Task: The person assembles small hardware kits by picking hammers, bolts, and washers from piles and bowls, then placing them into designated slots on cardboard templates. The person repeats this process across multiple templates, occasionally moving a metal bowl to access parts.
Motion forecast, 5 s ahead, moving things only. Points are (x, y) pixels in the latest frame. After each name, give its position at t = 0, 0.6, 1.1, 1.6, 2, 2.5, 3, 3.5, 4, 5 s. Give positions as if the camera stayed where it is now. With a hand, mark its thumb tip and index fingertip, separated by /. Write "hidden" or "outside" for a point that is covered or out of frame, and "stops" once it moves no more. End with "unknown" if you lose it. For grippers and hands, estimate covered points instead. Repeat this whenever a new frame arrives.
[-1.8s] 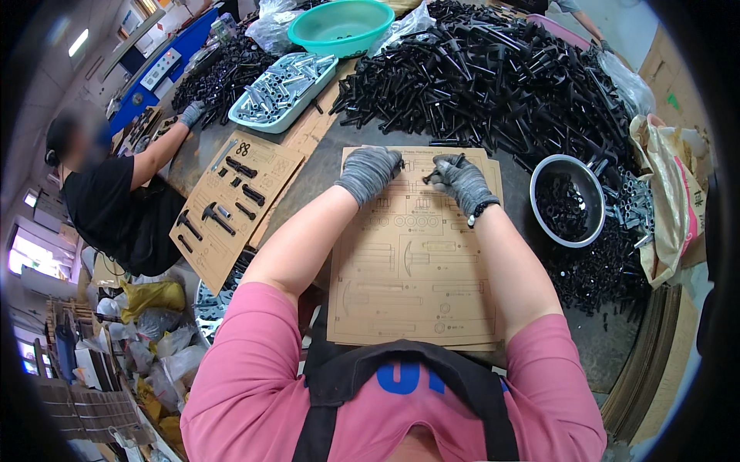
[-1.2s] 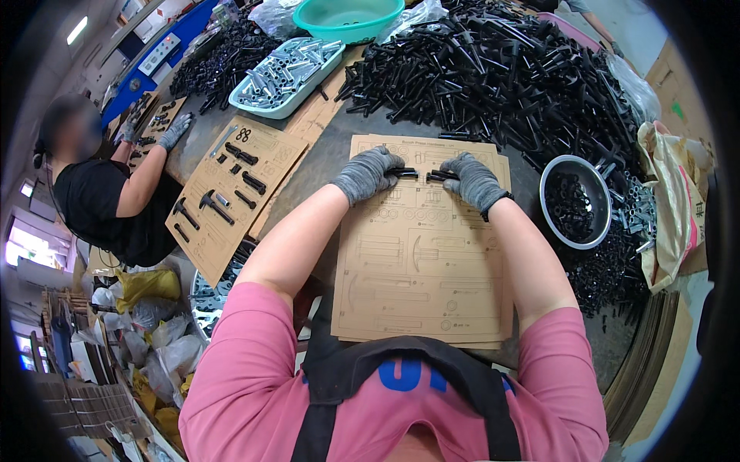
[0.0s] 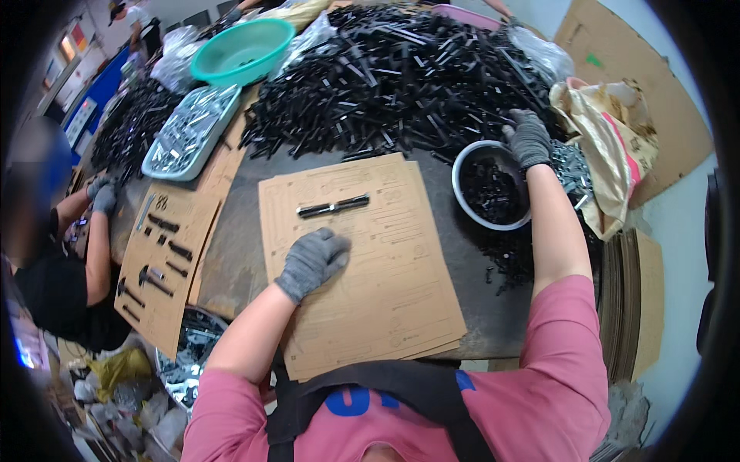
black hammer-shaped T-bolt: hidden hidden (579, 143) (441, 274) (495, 262) (440, 274) (373, 271) stops
black hammer-shaped T-bolt: hidden hidden (561, 145) (396, 247) (382, 263) (387, 279) (345, 311) (326, 328) stops
left hand: (345, 255)/(345, 245) (341, 257)/(343, 246) (343, 251)/(343, 242) (401, 241)/(401, 233) (380, 264)/(381, 251) (400, 286)/(395, 260) (342, 319)/(342, 304) (302, 337)/(303, 319) (277, 288)/(274, 273) (259, 272)/(257, 261)
right hand: (505, 129)/(510, 116) (526, 141)/(525, 125) (564, 158)/(562, 153) (427, 277)/(424, 260) (465, 272)/(463, 258) (418, 304)/(404, 291) (392, 310)/(385, 296) (380, 317)/(375, 306) (439, 285)/(436, 270) (551, 170)/(555, 174)

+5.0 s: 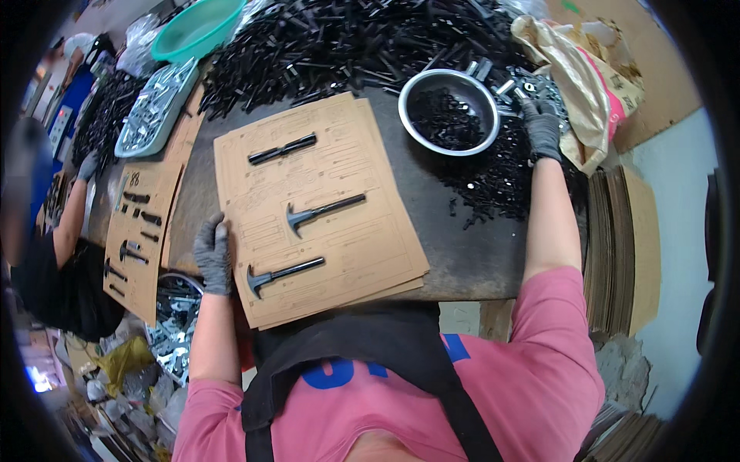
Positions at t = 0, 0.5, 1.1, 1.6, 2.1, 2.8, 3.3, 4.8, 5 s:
pair of black bolts: hidden hidden hidden hidden hidden hidden (451, 186) (337, 152) (345, 150)
right hand: (518, 99)/(525, 105) (333, 193)/(341, 181) (348, 185)/(347, 173) (561, 194)/(567, 194) (547, 200)/(564, 194) (558, 212)/(568, 208) (447, 212)/(442, 205) (350, 178)/(349, 164) (378, 197)/(375, 180)

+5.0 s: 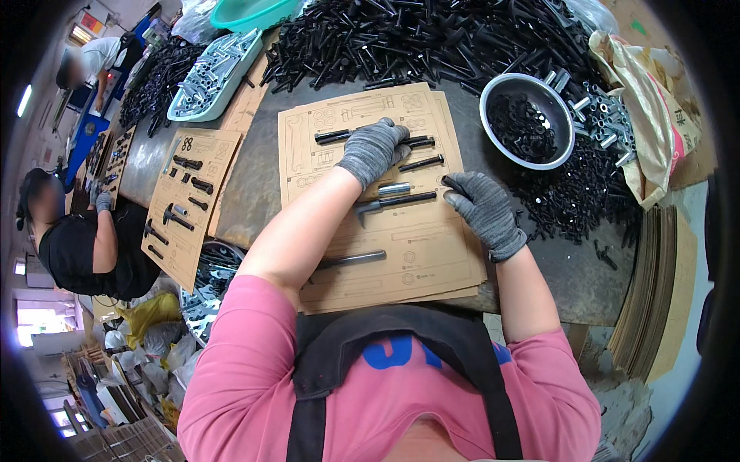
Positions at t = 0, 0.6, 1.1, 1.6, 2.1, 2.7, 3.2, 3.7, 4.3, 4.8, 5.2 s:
black hex bolt: (454, 185) (475, 198) (416, 239) (353, 280) (353, 283) stops
bunch of small black screws: hidden hidden hidden hidden hidden hidden hidden hidden (507, 198) (457, 180) (414, 167)
left hand: (405, 150)/(404, 135) (410, 151)/(408, 135) (415, 167)/(416, 152) (354, 172)/(349, 161) (359, 172)/(355, 160) (353, 166)/(353, 158) (508, 217)/(518, 184) (522, 219)/(529, 187) (502, 206)/(509, 195) (488, 178)/(493, 165) (355, 149)/(366, 146)
right hand: (448, 197)/(446, 179) (466, 210)/(468, 195) (476, 208)/(476, 199) (369, 282)/(368, 272) (374, 283)/(368, 271) (540, 240)/(541, 228) (550, 219)/(564, 216) (528, 202)/(542, 188) (543, 222)/(546, 212) (496, 215)/(496, 211) (499, 209)/(498, 210)

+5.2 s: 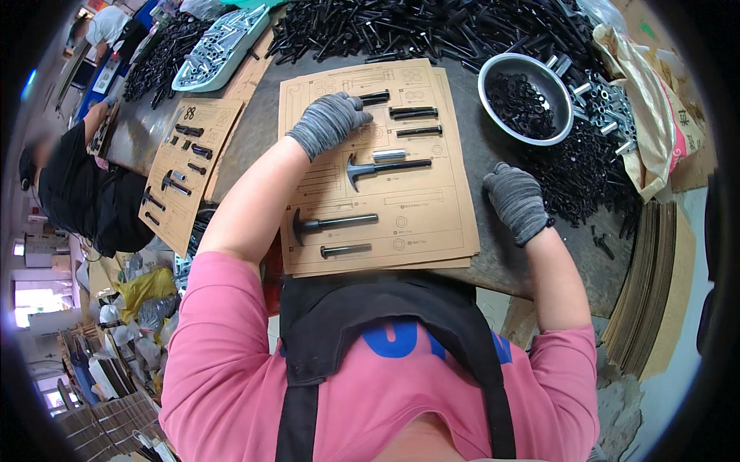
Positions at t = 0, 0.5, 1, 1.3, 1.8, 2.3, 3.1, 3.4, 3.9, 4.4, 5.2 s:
bunch of small black screws: (411, 138) (359, 123) (354, 122) (371, 127) (367, 118) stops
bunch of small black screws: hidden hidden hidden hidden hidden hidden hidden (506, 178) (509, 175) (330, 120) (302, 118)
left hand: (355, 118)/(365, 116) (363, 135)/(359, 115) (358, 135)/(364, 117) (363, 140)/(366, 120) (372, 129)/(367, 111) (372, 127)/(370, 110) (484, 180)/(491, 175) (484, 181)/(492, 179) (488, 182)/(497, 179) (318, 126)/(328, 121) (300, 109)/(300, 101)
right hand: (496, 185)/(494, 187) (411, 125)/(406, 120) (371, 135)/(367, 121) (388, 127)/(386, 115) (383, 112)/(381, 107) (458, 142)/(458, 132) (499, 201)/(504, 191) (513, 195)/(513, 186) (534, 184)/(535, 172) (446, 142)/(441, 132) (317, 128)/(319, 122)

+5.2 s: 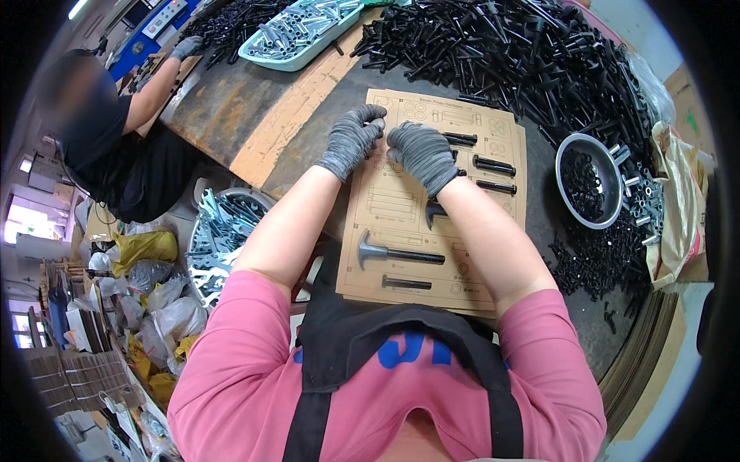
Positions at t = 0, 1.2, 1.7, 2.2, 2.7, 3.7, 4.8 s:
bunch of small black screws: (383, 134) (411, 147) stops
flat silver wrenches: hidden hidden hidden hidden (222, 239) (328, 191) (430, 183)
left hand: (383, 124)/(383, 115) (412, 157)/(405, 139) (246, 242)/(240, 234) (251, 254)/(246, 248) (229, 238)/(227, 238) (333, 212)/(341, 198) (429, 203)/(435, 199)
right hand: (395, 150)/(397, 143) (430, 144)/(425, 136) (493, 184)/(488, 174) (478, 194)/(474, 184) (448, 206)/(443, 196) (365, 234)/(358, 234) (438, 182)/(437, 186)

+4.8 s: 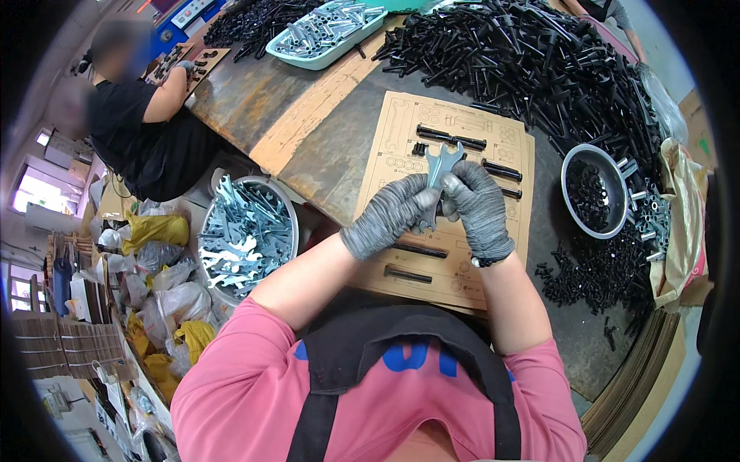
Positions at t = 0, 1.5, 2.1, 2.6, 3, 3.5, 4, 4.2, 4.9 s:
flat silver wrenches: (437, 179) (394, 124) (394, 131) (394, 137) stops
bunch of black washers: hidden (584, 186) (486, 123) (436, 104) (435, 117) (430, 115) (438, 121) (441, 123) (425, 119)
left hand: (434, 197)/(441, 195) (399, 131)/(384, 125) (420, 117)/(412, 104) (430, 104)/(432, 94) (423, 106)/(418, 100) (420, 112)/(419, 102) (420, 114)/(425, 109) (421, 113)/(427, 108) (410, 116)/(421, 111)
right hand: (444, 178)/(443, 183) (583, 188)/(584, 181) (488, 125)/(482, 126) (437, 103)/(433, 101) (442, 116)/(442, 110) (436, 130)/(442, 120) (446, 116)/(444, 108) (449, 123)/(440, 116) (441, 124)/(439, 119)

